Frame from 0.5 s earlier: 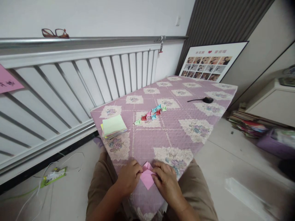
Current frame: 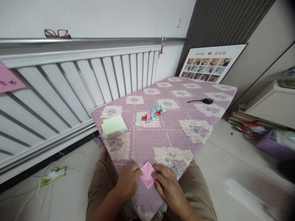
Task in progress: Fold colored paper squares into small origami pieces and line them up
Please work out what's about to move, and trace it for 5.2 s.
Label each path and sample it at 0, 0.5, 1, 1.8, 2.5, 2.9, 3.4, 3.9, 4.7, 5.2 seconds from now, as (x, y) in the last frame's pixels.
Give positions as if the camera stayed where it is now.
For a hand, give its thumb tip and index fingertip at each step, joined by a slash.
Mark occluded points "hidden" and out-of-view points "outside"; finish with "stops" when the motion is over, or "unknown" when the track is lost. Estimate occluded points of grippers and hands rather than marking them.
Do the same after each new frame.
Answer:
left hand: (138, 174)/(142, 177) (142, 188)/(148, 179) (142, 189)/(149, 179) (142, 190)/(149, 181) (139, 189)/(145, 180) (144, 178)/(143, 165) (145, 180)/(143, 169) (143, 178)/(148, 170) (140, 173)/(142, 176) (137, 185)/(139, 188)
right hand: (158, 179)/(152, 177) (155, 175)/(153, 168) (156, 177)/(153, 177) (156, 184)/(149, 178) (153, 175)/(154, 167) (153, 176)/(153, 167) (152, 178)/(152, 166) (152, 178)/(151, 170) (149, 174)/(149, 178) (152, 185)/(150, 185)

